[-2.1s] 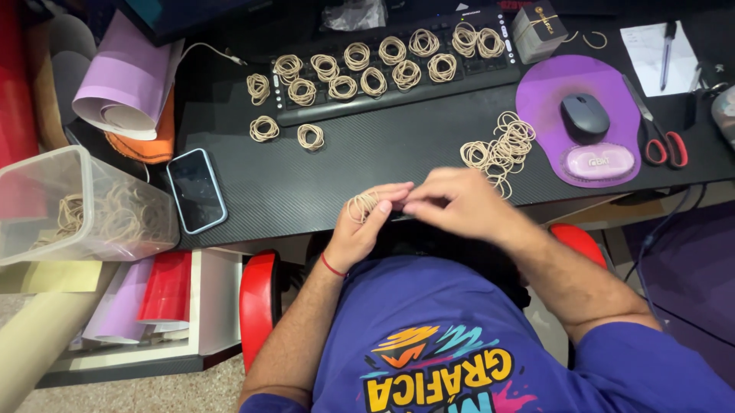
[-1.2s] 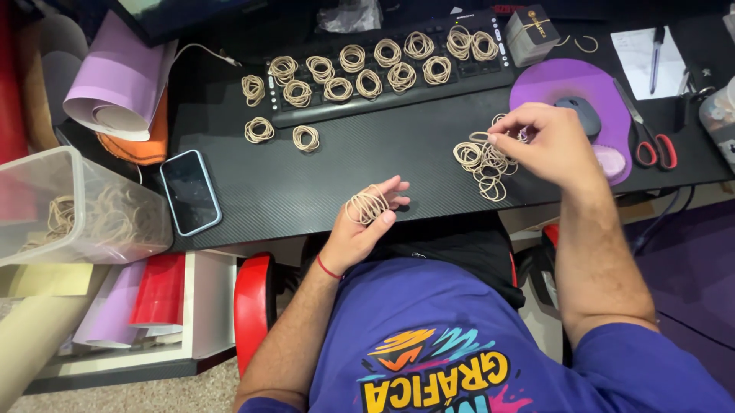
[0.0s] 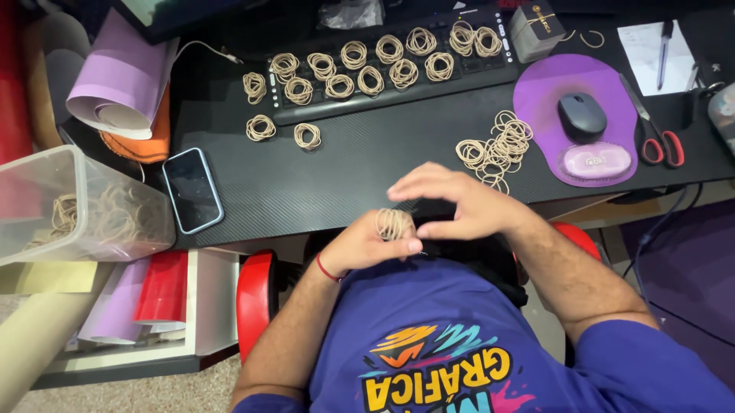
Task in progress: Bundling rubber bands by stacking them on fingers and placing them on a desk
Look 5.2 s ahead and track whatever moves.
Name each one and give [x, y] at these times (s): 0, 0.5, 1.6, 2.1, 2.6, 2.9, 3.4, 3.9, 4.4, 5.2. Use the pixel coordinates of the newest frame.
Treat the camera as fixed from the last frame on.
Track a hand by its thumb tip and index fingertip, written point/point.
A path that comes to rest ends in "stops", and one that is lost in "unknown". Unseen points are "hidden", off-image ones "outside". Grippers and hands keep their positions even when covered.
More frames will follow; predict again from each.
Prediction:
bundle of tan rubber bands: [393, 224] [407, 236] [341, 134] [337, 125] stops
bundle of tan rubber bands: hidden hidden hidden hidden hidden hidden [469, 157] [453, 166] [440, 167] [433, 162]
left hand: [421, 250]/[405, 257] [424, 261]/[410, 261] [330, 141]/[280, 116] [308, 141]/[264, 117] [308, 134]/[272, 116] [313, 137]/[284, 115] [322, 140]/[299, 116] [440, 177]/[431, 164] [433, 164]/[434, 163] [433, 172]/[433, 167]
right hand: [414, 230]/[396, 199] [415, 239]/[416, 232] [345, 129]/[339, 118] [340, 117]/[339, 109] [401, 83]/[400, 79] [500, 116]/[498, 105] [470, 152]/[470, 147] [458, 160]/[448, 150] [480, 149]/[473, 142] [443, 172]/[435, 153]

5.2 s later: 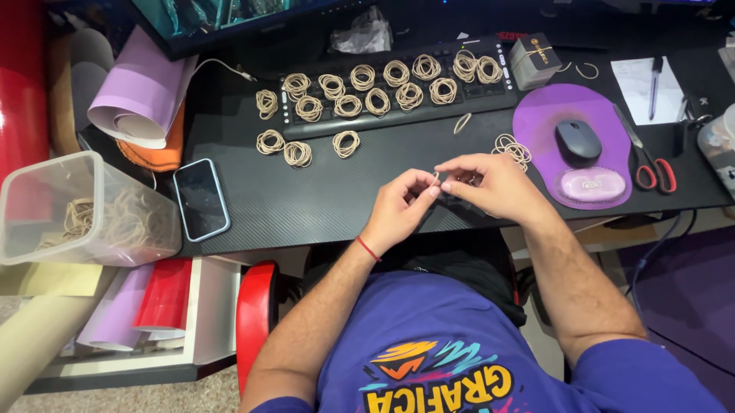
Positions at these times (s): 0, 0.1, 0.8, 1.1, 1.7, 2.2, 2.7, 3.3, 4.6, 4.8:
bundle of tan rubber bands: [438, 180] [437, 181] [429, 206] [423, 216] [423, 212] [412, 216] [396, 222] stops
single tan rubber band: [462, 123] [474, 113] [502, 106] stops
single tan rubber band: hidden hidden hidden hidden hidden hidden [464, 171] [456, 177] [418, 181] [412, 192]
left hand: [437, 190]/[437, 185] [438, 192]/[439, 189] [456, 238]/[451, 177] [459, 237]/[450, 182] [457, 240]/[459, 186] [443, 239]/[439, 183] [435, 242]/[424, 182] [431, 237]/[415, 176] [430, 236]/[421, 182] [432, 238]/[423, 181]
right hand: [447, 190]/[440, 172] [444, 185]/[437, 173] [433, 207]/[431, 205] [428, 208]/[422, 197] [426, 204]/[422, 195] [420, 214]/[414, 207] [424, 212]/[417, 205] [460, 181]/[462, 181] [429, 184]/[425, 183] [422, 193]/[418, 192]

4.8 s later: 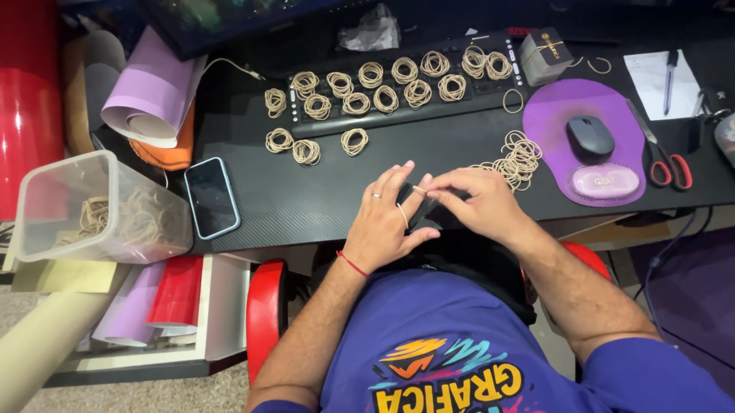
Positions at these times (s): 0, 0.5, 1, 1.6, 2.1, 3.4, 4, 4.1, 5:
single tan rubber band: hidden hidden hidden [466, 168] [439, 194] hidden hidden hidden hidden
single tan rubber band: hidden hidden hidden hidden hidden [473, 176] [440, 192] [434, 194] hidden
left hand: [440, 235]/[431, 178] [433, 230]/[427, 175] [438, 231]/[425, 173] [438, 231]/[426, 175] [437, 233]/[435, 184] [437, 235]/[431, 182] [436, 237]/[435, 186] [436, 236]/[435, 187] [437, 243]/[439, 193]
right hand: [431, 190]/[427, 189] [412, 215]/[406, 210] [490, 173]/[489, 164] [479, 162]/[476, 160] [428, 191]/[426, 191] [479, 170]/[484, 167] [441, 184]/[438, 177] [439, 187]/[436, 179] [415, 222]/[407, 206]

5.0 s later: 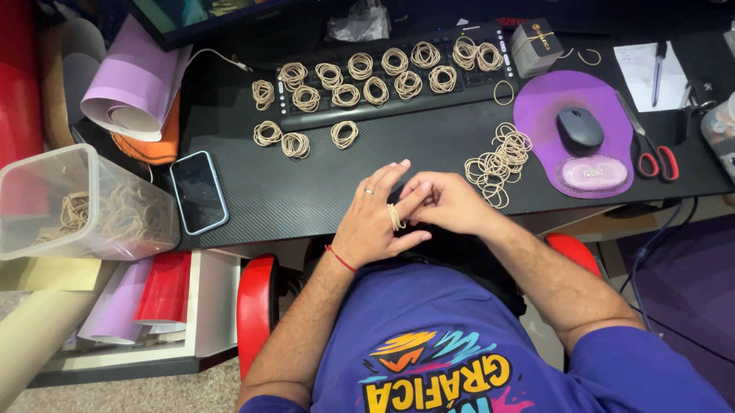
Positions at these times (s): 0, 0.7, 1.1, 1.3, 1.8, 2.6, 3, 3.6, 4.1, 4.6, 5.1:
single tan rubber band: hidden hidden hidden [472, 165] [449, 181] hidden hidden hidden hidden hidden hidden
single tan rubber band: hidden hidden hidden hidden hidden hidden hidden hidden [458, 172] [435, 189] hidden
right hand: [407, 215]/[400, 199] [477, 166]/[475, 156] [475, 171]/[478, 166] [483, 165]/[482, 162] [444, 175]/[438, 168] [404, 211]/[399, 191] [453, 162]/[448, 151] [463, 177]/[473, 176] [464, 172]/[467, 168] [429, 189]/[428, 187] [407, 215]/[407, 215]

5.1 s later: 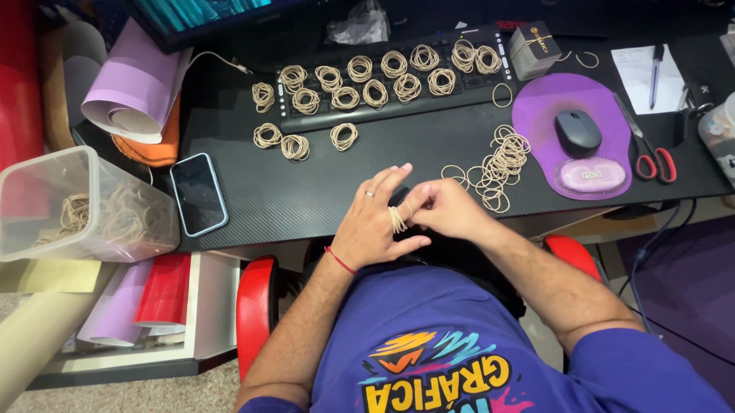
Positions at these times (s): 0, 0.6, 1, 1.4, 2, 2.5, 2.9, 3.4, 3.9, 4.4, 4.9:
single tan rubber band: hidden hidden hidden hidden hidden hidden [455, 185] [454, 188] [425, 183] [414, 191] hidden
right hand: [407, 216]/[407, 216] [461, 161]/[458, 154] [456, 176]/[465, 174] [436, 170]/[434, 170] [407, 203]/[403, 195] [406, 209]/[400, 199] [473, 163]/[468, 151] [458, 181]/[465, 177] [426, 183]/[425, 182] [418, 185]/[415, 182] [401, 211]/[393, 202]

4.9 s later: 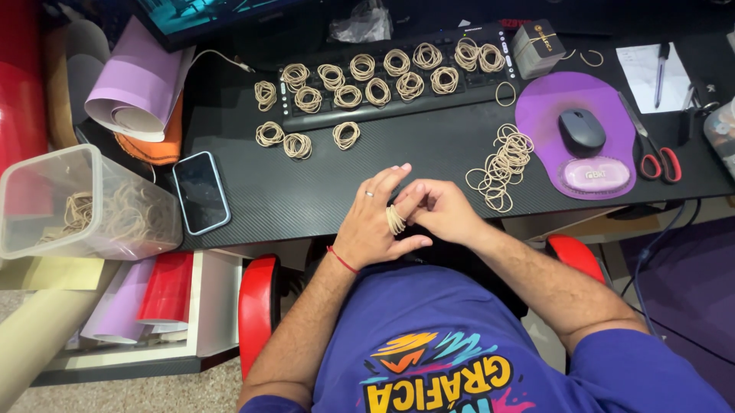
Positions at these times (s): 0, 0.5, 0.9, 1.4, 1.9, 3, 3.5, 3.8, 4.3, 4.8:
single tan rubber band: [477, 179] [477, 179] [477, 179] [444, 179] [412, 202] hidden hidden hidden hidden hidden
single tan rubber band: hidden hidden hidden hidden hidden hidden hidden [488, 188] [468, 174] [427, 198]
right hand: [403, 210]/[395, 201] [435, 182]/[429, 173] [480, 172]/[481, 164] [445, 172]/[443, 167] [416, 195]/[411, 186] [426, 187]/[421, 179] [489, 171]/[486, 165] [486, 183]/[487, 178] [472, 165]/[469, 161] [426, 189]/[425, 186]

